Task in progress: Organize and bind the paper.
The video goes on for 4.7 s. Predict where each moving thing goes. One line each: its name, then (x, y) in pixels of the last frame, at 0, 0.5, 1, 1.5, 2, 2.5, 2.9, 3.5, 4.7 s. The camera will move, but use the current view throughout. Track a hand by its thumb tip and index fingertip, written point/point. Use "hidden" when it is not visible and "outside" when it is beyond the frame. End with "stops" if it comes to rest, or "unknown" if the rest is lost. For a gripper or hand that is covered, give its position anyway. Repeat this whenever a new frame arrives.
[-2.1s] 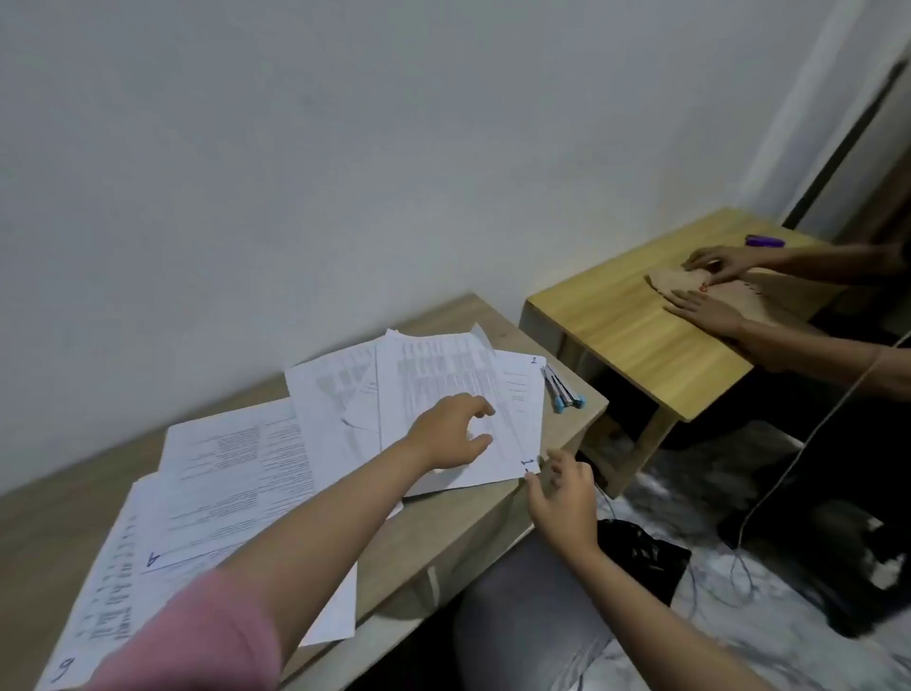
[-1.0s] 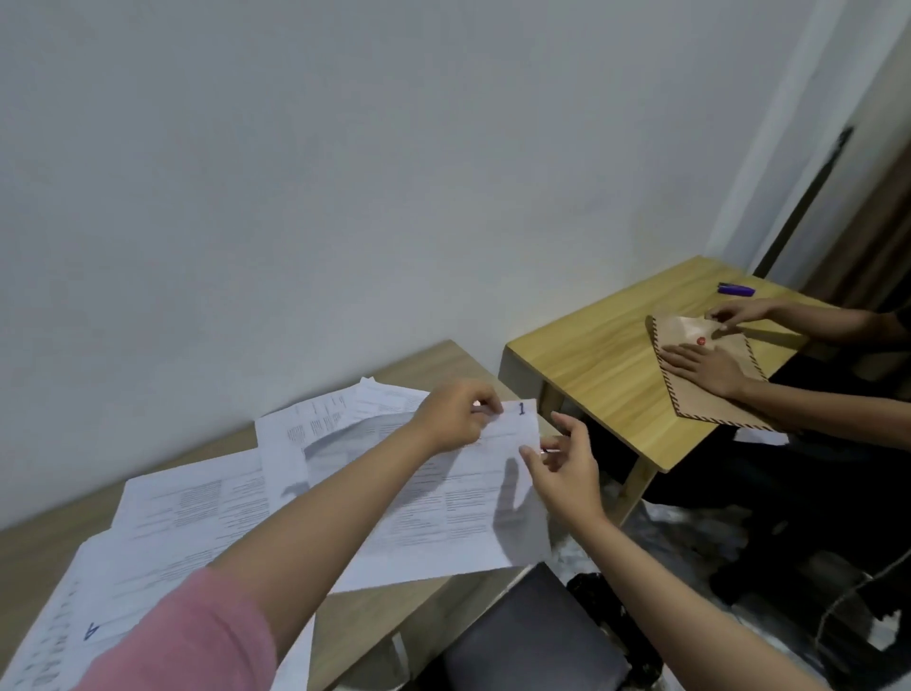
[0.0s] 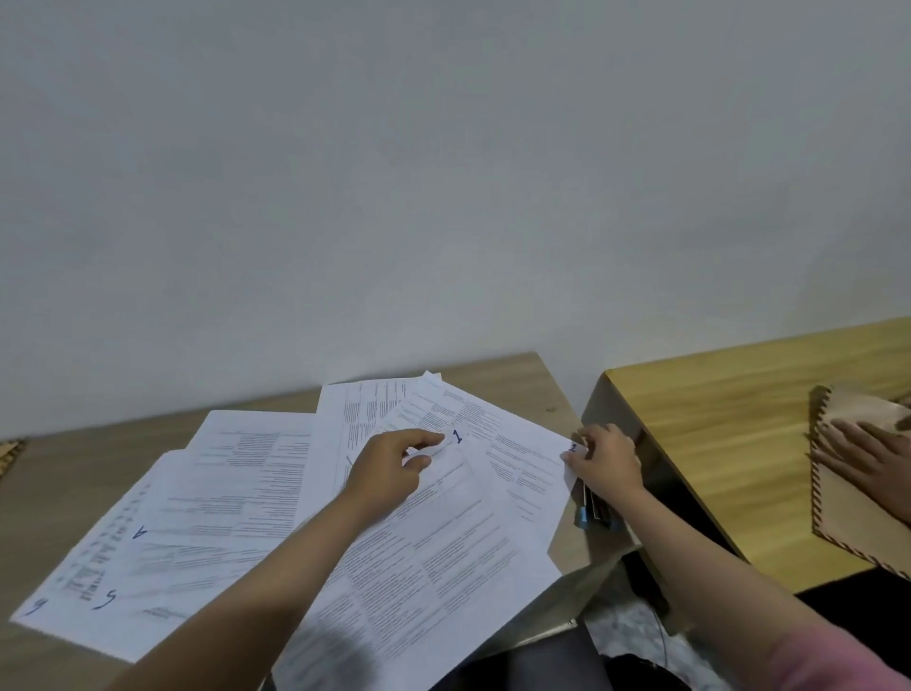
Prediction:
printed sheet numbered 1: (420, 567) (425, 569) (395, 521) (407, 468) (406, 478) (401, 499) (402, 518) (338, 579) (320, 615)
printed sheet numbered 2: (491, 456) (490, 454) (477, 420) (499, 445) hidden hidden hidden hidden hidden
printed sheet numbered 3: (342, 435) (342, 435) (342, 435) (342, 435) (342, 435) (342, 435) (342, 435) (342, 435) (403, 462)
left hand: (425, 456)/(442, 435) (428, 458)/(444, 436) (412, 414)/(434, 391) (415, 355)/(433, 332) (416, 367)/(432, 344) (403, 373)/(422, 349) (406, 387)/(429, 342) (324, 443)/(346, 414) (323, 480)/(350, 456)
right hand: (564, 452)/(579, 436) (561, 443)/(562, 425) (502, 372)/(498, 363) (462, 328)/(457, 314) (474, 363)/(469, 340) (457, 371)/(449, 340) (452, 383)/(444, 350) (375, 434)/(368, 409) (482, 522)/(514, 505)

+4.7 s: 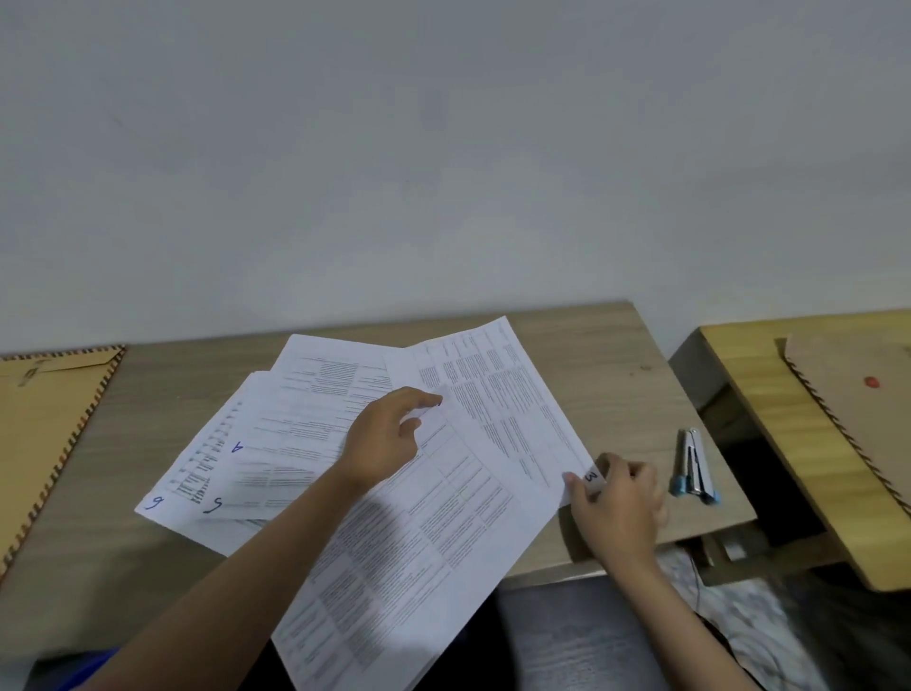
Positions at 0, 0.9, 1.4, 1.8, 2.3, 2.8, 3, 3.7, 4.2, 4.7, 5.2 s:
printed sheet numbered 1: (410, 549) (444, 546) (477, 497) (516, 498) (527, 503) (527, 513) (527, 514) (520, 518) (449, 546) (274, 638) (250, 640)
printed sheet numbered 3: (491, 410) (547, 433) (620, 535) hidden hidden hidden hidden hidden hidden hidden hidden
printed sheet numbered 4: (327, 399) (327, 399) (327, 399) (327, 399) (327, 399) (327, 399) (327, 399) (327, 399) (327, 399) (361, 421) (343, 421)
left hand: (410, 420)/(438, 399) (448, 412)/(486, 392) (480, 363)/(530, 333) (501, 366)/(543, 333) (508, 372)/(542, 335) (515, 374)/(543, 338) (513, 372)/(535, 333) (511, 368)/(519, 338) (413, 387)/(422, 368) (233, 509)/(240, 486) (223, 492)/(230, 472)
right hand: (569, 480)/(603, 466) (633, 391)/(626, 375) (562, 321)/(548, 311) (568, 329)/(567, 293) (585, 365)/(580, 336) (575, 356)/(572, 331) (574, 358)/(573, 331) (560, 365)/(558, 335) (459, 378)/(449, 356) (396, 417)/(432, 394) (342, 417)/(344, 385)

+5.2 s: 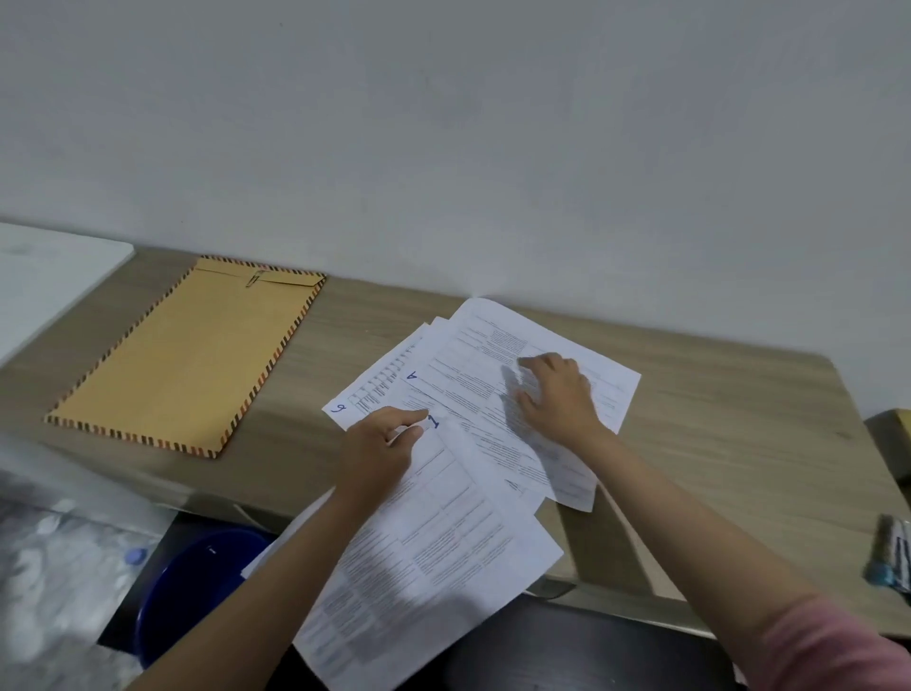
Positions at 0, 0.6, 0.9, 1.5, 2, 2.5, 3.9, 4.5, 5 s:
printed sheet numbered 1: (420, 563) (389, 541) (398, 537) (397, 533) (444, 449) (540, 406) (620, 482) (493, 583) (386, 592)
printed sheet numbered 4: (520, 395) (508, 388) (507, 391) (503, 380) (549, 334) (626, 377) hidden hidden hidden
printed sheet numbered 5: (484, 449) (484, 449) (484, 449) (484, 449) (484, 449) (484, 449) (484, 449) (484, 449) (503, 416)
left hand: (416, 426)/(423, 410) (377, 423)/(380, 409) (379, 427)/(382, 412) (379, 424)/(382, 408) (428, 309)/(431, 289) (543, 256)/(556, 239) (646, 313)/(679, 303) (436, 439)/(453, 431) (327, 479)/(332, 471)
right hand: (518, 391)/(523, 361) (438, 381)/(416, 369) (439, 379)/(410, 358) (430, 361)/(426, 341) (496, 250)/(499, 231) (622, 256)/(612, 242) (687, 347)/(695, 314) (490, 397)/(476, 381) (421, 423)/(374, 402)

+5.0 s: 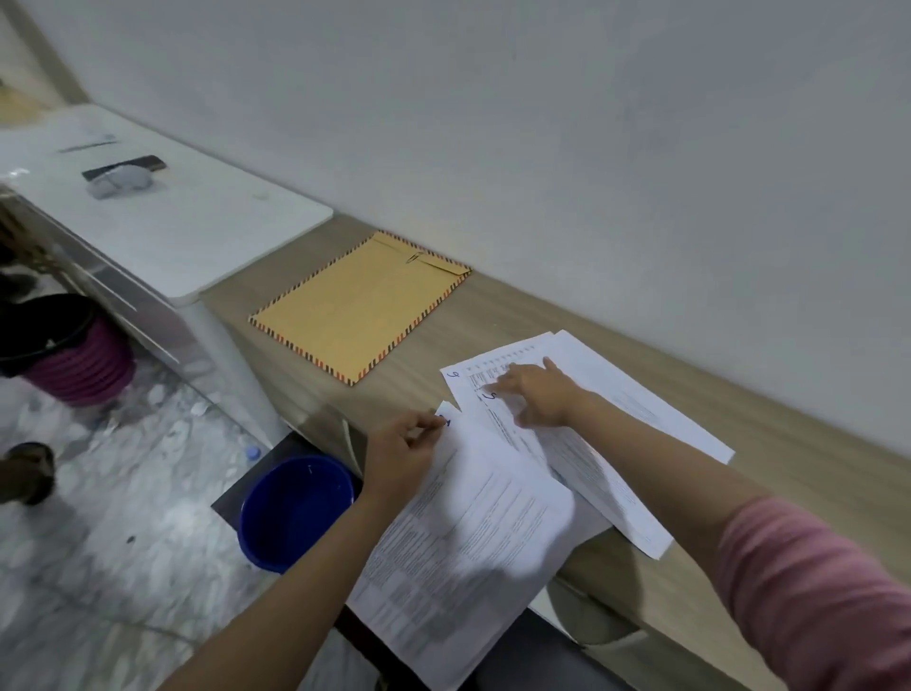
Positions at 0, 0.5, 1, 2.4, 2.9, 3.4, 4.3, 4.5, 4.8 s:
printed sheet numbered 1: (458, 541) (453, 535) (470, 539) (711, 496) (778, 550) (789, 567) (753, 535) (747, 531) (712, 513)
printed sheet numbered 5: (605, 435) (600, 433) (675, 560) (738, 475) hidden hidden hidden hidden hidden
left hand: (437, 429)/(444, 424) (429, 432)/(440, 426) (448, 433)/(461, 428) (728, 334)/(764, 327) (795, 372)/(845, 371) (826, 387)/(879, 385) (803, 370)/(871, 334) (795, 360)/(835, 322) (742, 359)/(786, 312)
right hand: (523, 417)/(486, 385) (517, 419)/(496, 372) (550, 411)/(543, 366) (813, 334)/(828, 301) (880, 416)/outside (910, 436)/outside (854, 402)/(876, 345) (851, 390)/(869, 348) (793, 371)/(803, 335)

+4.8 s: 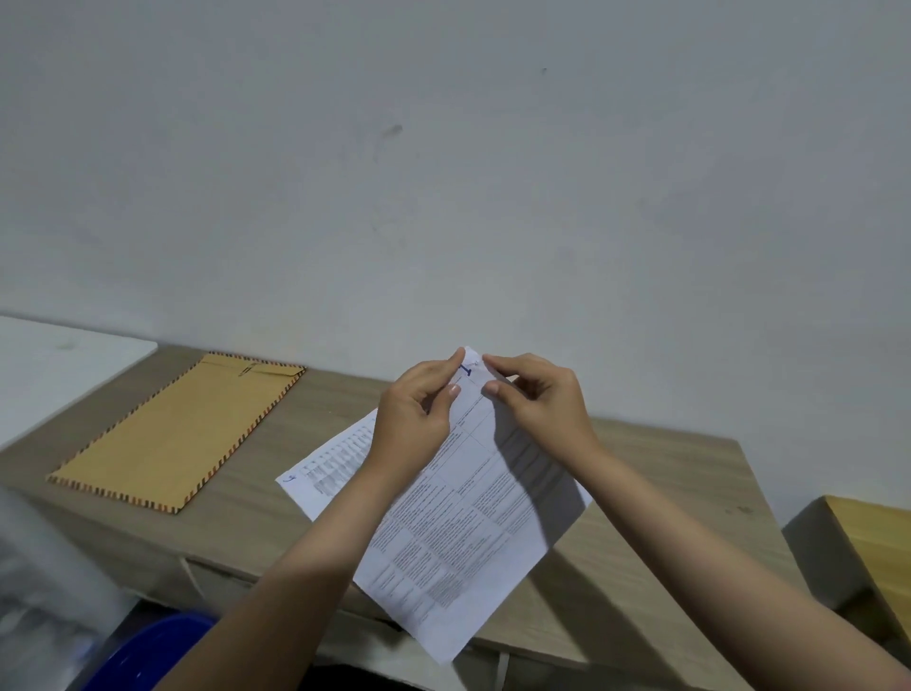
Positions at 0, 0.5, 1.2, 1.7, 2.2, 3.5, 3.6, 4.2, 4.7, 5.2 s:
printed sheet numbered 1: (463, 510) (319, 596) (283, 571) (324, 511) (362, 425) (386, 421) (386, 418) (401, 397) (391, 407) (391, 387)
printed sheet numbered 6: (339, 470) (414, 489) (396, 509) (378, 449) hidden hidden hidden hidden hidden hidden
left hand: (454, 386)/(463, 347) (281, 496)/(281, 461) (253, 509)/(264, 475) (303, 410)/(305, 375) (345, 330)/(344, 289) (370, 324)/(376, 310) (372, 321)/(376, 308) (386, 309)/(390, 289) (377, 309)/(382, 286) (370, 311)/(375, 288)
right hand: (487, 386)/(483, 359) (334, 442)/(327, 427) (325, 457)/(313, 438) (351, 368)/(339, 354) (393, 330)/(383, 302) (422, 323)/(410, 288) (418, 320)/(407, 284) (423, 304)/(416, 269) (418, 300)/(411, 265) (425, 310)/(403, 263)

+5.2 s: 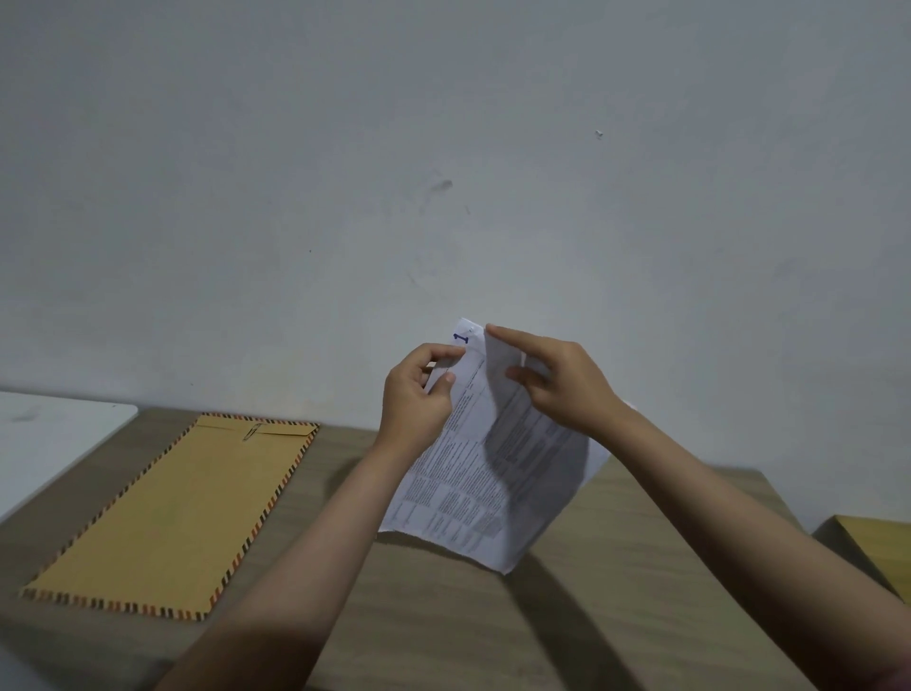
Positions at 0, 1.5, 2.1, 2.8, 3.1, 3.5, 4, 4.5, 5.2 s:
printed sheet numbered 1: (484, 456) (646, 655) (675, 676) (688, 676) (691, 676) (689, 668) (683, 661) (682, 654) (647, 650)
small blue and metal stapler: hidden (888, 666) (842, 635) (840, 586) (830, 586) (837, 586) (831, 580) (821, 575) (811, 590)
left hand: (450, 374)/(464, 352) (683, 546)/(713, 555) (713, 572)/(739, 579) (734, 565)/(773, 562) (738, 569)/(789, 567) (740, 569)/(786, 568) (739, 566)/(787, 566) (737, 559)/(784, 561) (687, 542)/(717, 541)
right hand: (510, 371)/(490, 324) (910, 685)/(846, 612) (849, 651)/(824, 611) (832, 585)/(813, 572) (820, 583)/(802, 573) (816, 587)/(806, 573) (810, 580)/(812, 580) (806, 574)/(820, 578) (794, 588)/(804, 599)

